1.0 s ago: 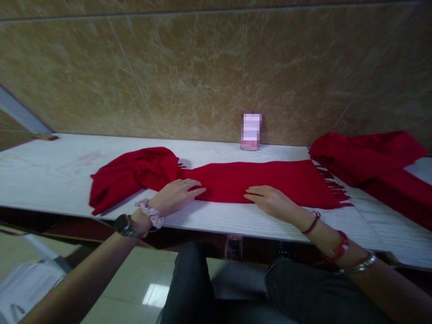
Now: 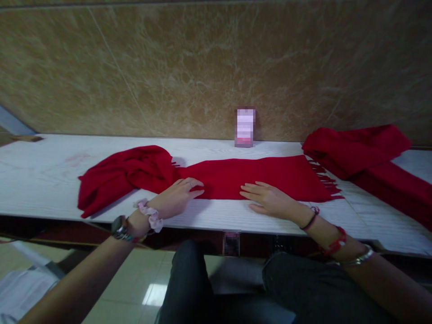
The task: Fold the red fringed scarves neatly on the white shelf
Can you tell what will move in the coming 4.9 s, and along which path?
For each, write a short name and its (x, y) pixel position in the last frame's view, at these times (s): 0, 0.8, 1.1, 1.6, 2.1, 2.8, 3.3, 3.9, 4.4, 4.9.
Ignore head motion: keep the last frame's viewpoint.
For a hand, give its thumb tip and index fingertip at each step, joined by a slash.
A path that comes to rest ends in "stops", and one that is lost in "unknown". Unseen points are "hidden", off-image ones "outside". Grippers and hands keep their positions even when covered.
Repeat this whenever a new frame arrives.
red fringed scarf: (215, 179) (217, 170) (222, 174) (216, 179) (216, 181) (214, 184) (215, 181) (215, 185) stops
left hand: (191, 194)/(207, 191) (222, 195)/(225, 180) (220, 194)/(222, 180) (207, 163)/(213, 158) (219, 159)/(222, 159) (220, 170)/(220, 170) (219, 162)/(220, 165) (213, 170)/(218, 174) (215, 160)/(216, 161) (213, 155)/(214, 147)
right hand: (250, 205)/(239, 195) (240, 202)/(233, 187) (240, 193)/(240, 178) (228, 187)/(230, 174) (229, 188)/(230, 175) (230, 188)/(231, 176) (232, 187)/(231, 176) (233, 186)/(232, 177) (249, 148)/(247, 138) (252, 146)/(251, 136)

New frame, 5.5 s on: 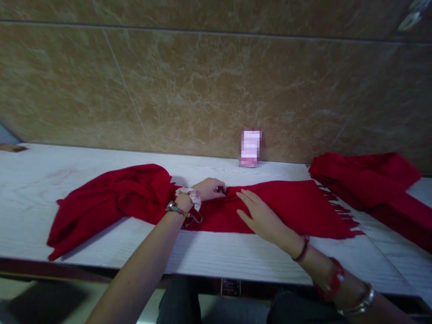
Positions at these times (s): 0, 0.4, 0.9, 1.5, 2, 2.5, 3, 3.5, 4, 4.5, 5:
red fringed scarf: (219, 211) (219, 210) (216, 204) (217, 206) (214, 207) (213, 202) stops
left hand: (223, 196)/(224, 195) (217, 193)/(220, 196) (212, 177)/(213, 178) (209, 192)/(212, 193) (205, 200)/(203, 201) (195, 175)/(196, 177) (198, 200)/(203, 197) (185, 223)/(192, 221) (186, 221)/(191, 222) (185, 221)/(190, 224) (197, 224)/(201, 224)
right hand: (241, 208)/(237, 194) (237, 218)/(233, 204) (237, 219)/(232, 204) (237, 218)/(232, 204) (237, 218)/(233, 204) (237, 217)/(233, 204) (235, 221)/(227, 211) (228, 230)/(222, 225) (225, 231)/(224, 231) (224, 230)/(222, 231) (227, 232)/(224, 230)

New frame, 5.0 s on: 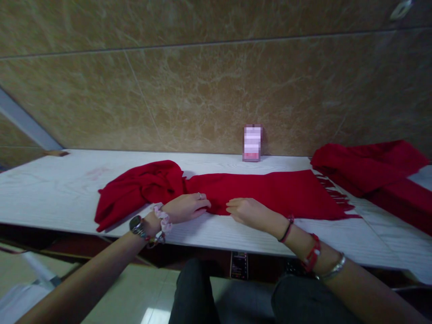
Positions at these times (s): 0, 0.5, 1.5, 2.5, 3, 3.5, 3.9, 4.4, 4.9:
red fringed scarf: (216, 192) (217, 191) (226, 201) (221, 196) (210, 195) (209, 197) (207, 195) (211, 191) (216, 187)
left hand: (206, 209)/(209, 210) (205, 205)/(206, 208) (224, 194)/(226, 184) (213, 185)/(216, 177) (156, 173)/(154, 166) unknown
right hand: (231, 216)/(228, 215) (222, 215)/(224, 213) (236, 198)/(230, 194) (231, 190)/(232, 177) (225, 195)/(224, 185) (226, 196)/(225, 186) (223, 205)/(217, 196) (228, 207)/(215, 200) (227, 200)/(222, 196)

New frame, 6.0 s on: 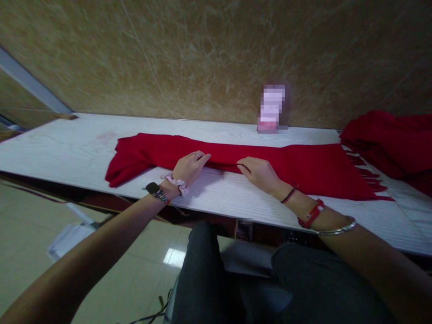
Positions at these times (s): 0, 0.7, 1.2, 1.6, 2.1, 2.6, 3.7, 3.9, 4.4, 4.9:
red fringed scarf: (226, 156) (224, 159) (220, 159) (220, 162) (219, 162) (219, 163) (215, 163) (214, 164) (220, 163) (217, 162)
left hand: (202, 161)/(210, 156) (195, 171)/(209, 169) (191, 170)/(199, 171) (187, 172)/(194, 174) (187, 170)/(194, 170) (194, 176)/(198, 177) (208, 165)/(211, 152) (207, 165)/(209, 151) (209, 158)/(213, 149) (228, 150)/(228, 147)
right hand: (239, 166)/(236, 167) (237, 175)/(234, 175) (235, 177)/(233, 177) (235, 185)/(227, 183) (237, 184)/(225, 181) (238, 185)/(225, 182) (219, 166)/(220, 152) (222, 163)/(224, 152) (236, 174)/(235, 163) (228, 180)/(221, 181)

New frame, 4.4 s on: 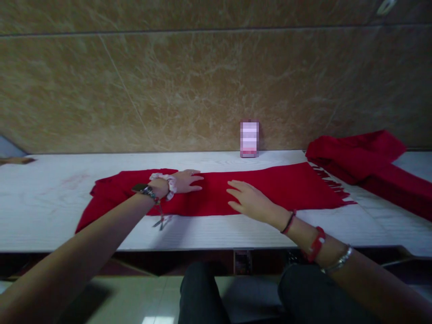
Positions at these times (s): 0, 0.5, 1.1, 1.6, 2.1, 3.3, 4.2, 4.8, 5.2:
red fringed scarf: (213, 193) (210, 193) (217, 181) (275, 183) (285, 191) (250, 184) (246, 188) stops
left hand: (201, 189)/(203, 180) (217, 179)/(217, 176) (225, 159)/(227, 159) (301, 137)/(301, 136) unknown
right hand: (230, 202)/(228, 191) (223, 209)/(216, 212) (232, 195)/(230, 200) (340, 178)/(332, 177) (346, 194)/(332, 189) (338, 201)/(325, 195) (341, 203)/(321, 196) (337, 210)/(321, 201) (327, 171)/(316, 165)

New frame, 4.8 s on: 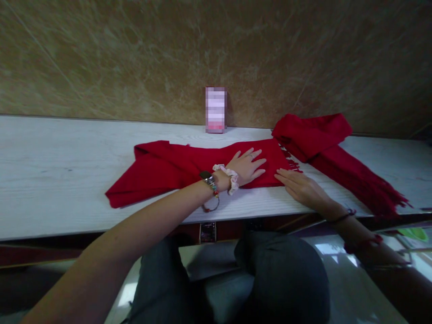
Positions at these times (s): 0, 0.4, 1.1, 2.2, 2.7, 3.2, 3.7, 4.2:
red fringed scarf: (201, 163) (203, 164) (202, 165) (207, 166) (216, 174) (208, 169) (202, 169) (206, 166)
left hand: (262, 172)/(264, 162) (261, 175)/(259, 159) (261, 177)/(247, 153) (261, 177)/(245, 153) (231, 152)/(221, 136) (161, 146)/(165, 140) (160, 168)/(166, 141) (161, 155)/(162, 130)
right hand: (285, 185)/(274, 177) (282, 149)/(274, 143) (268, 150)/(266, 142) (266, 155)/(261, 149) (246, 149)/(241, 142) (216, 169)/(213, 160) (210, 183)/(203, 169) (213, 176)/(207, 172)

